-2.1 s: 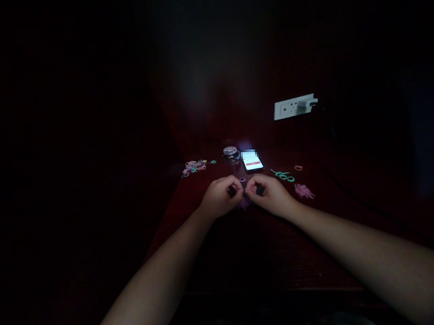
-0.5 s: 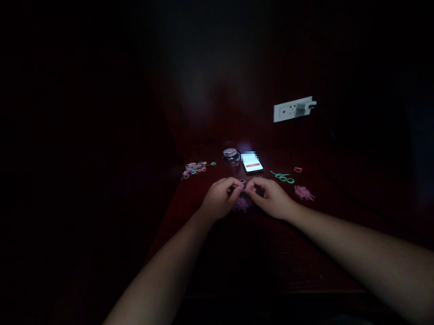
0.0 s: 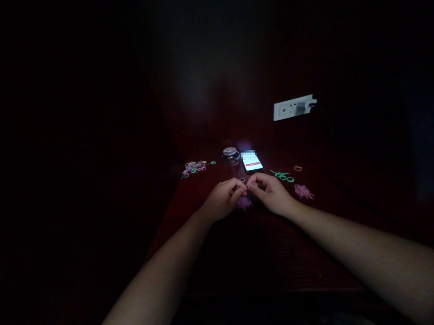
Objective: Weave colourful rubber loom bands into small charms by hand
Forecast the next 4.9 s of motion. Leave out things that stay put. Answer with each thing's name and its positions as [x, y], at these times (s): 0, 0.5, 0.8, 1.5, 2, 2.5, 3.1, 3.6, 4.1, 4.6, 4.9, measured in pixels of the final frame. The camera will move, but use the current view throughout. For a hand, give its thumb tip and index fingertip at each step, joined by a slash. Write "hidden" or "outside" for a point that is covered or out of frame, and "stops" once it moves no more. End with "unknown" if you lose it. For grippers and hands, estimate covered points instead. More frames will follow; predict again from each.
small purple loom band: [247, 188] [245, 189] [244, 190] [245, 189] [245, 191] [243, 196] hidden hidden hidden hidden hidden
left hand: [244, 189]/[247, 193] [242, 189]/[244, 188] [243, 190]/[244, 189] [242, 190]/[242, 190] [242, 192]/[243, 192] [240, 197]/[244, 196] [211, 183]/[212, 180] [216, 177]/[212, 172] [215, 168]/[209, 165] [207, 172]/[208, 168] [211, 173]/[213, 168]

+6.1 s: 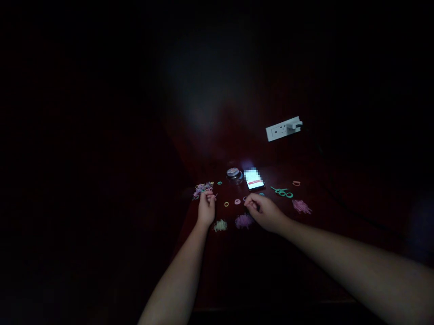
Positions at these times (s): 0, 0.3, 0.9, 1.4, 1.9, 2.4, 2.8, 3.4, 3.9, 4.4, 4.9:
small lilac loom band: [216, 195] [237, 198] [243, 203] [244, 203] [244, 204] [245, 205] [245, 207] [244, 206] [244, 207] [244, 209] [245, 216]
left hand: [213, 198]/[212, 195] [232, 201]/[231, 194] [239, 205]/[237, 197] [239, 207]/[240, 198] [238, 206]/[240, 199] [241, 208]/[243, 201] [241, 209]/[244, 207] [239, 208]/[241, 208] [239, 208]/[241, 209] [240, 211]/[241, 211] [242, 216]/[244, 217]

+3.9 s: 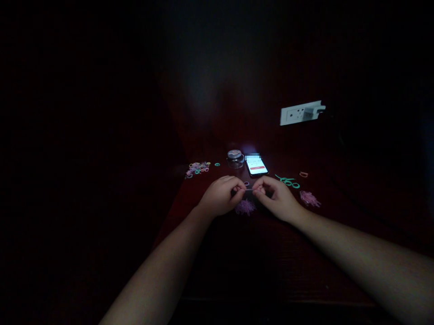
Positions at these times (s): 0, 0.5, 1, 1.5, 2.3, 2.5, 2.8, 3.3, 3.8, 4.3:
small lilac loom band: [249, 190] [249, 192] [247, 200] hidden hidden hidden hidden hidden hidden hidden
small dark purple loom band: hidden hidden hidden hidden hidden hidden hidden hidden [213, 168] [215, 182]
left hand: [243, 190]/[244, 191] [243, 193]/[245, 193] [245, 199]/[247, 200] [232, 187]/[239, 186] [215, 177]/[219, 176] [217, 173]/[221, 167] [218, 168]/[220, 165] [217, 166]/[218, 167] [211, 167]/[212, 169] [215, 179]/[213, 178]
right hand: [253, 191]/[254, 192] [254, 193]/[255, 195] [258, 186]/[258, 187] [260, 182]/[257, 184] [254, 190]/[254, 195] stops

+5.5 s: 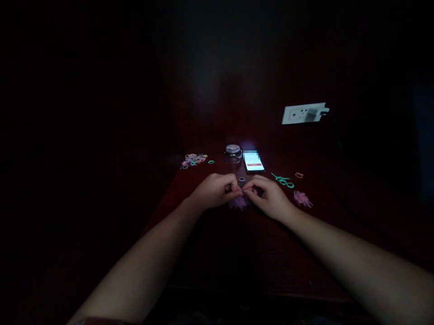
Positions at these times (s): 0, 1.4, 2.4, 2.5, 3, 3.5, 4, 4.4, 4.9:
left hand: [240, 194]/[233, 193] [240, 189]/[241, 189] [240, 192]/[240, 188] [239, 192]/[240, 189] [239, 191]/[239, 189] [240, 191]/[240, 191] [238, 191]/[239, 191] stops
right hand: [246, 191]/[243, 193] [249, 185]/[247, 189] [247, 188]/[246, 191] [247, 188]/[246, 191] [247, 188]/[247, 191] [246, 190]/[245, 192] [247, 187]/[246, 190] [247, 188]/[249, 190] [250, 184]/[251, 188]

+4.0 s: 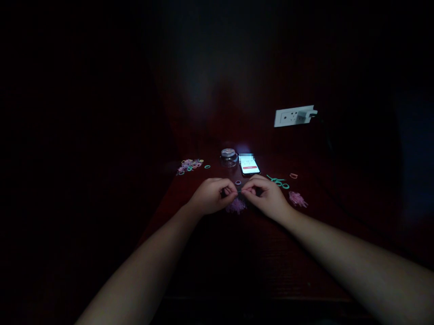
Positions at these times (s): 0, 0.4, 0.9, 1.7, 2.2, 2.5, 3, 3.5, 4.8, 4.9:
left hand: [235, 195]/[236, 194] [236, 195]/[235, 194] [232, 193]/[233, 194] [237, 195]/[239, 189] [238, 196]/[239, 189] [237, 197]/[240, 188] [236, 196]/[238, 193] [237, 193]/[238, 190] [240, 195]/[244, 192] [239, 195]/[244, 191]

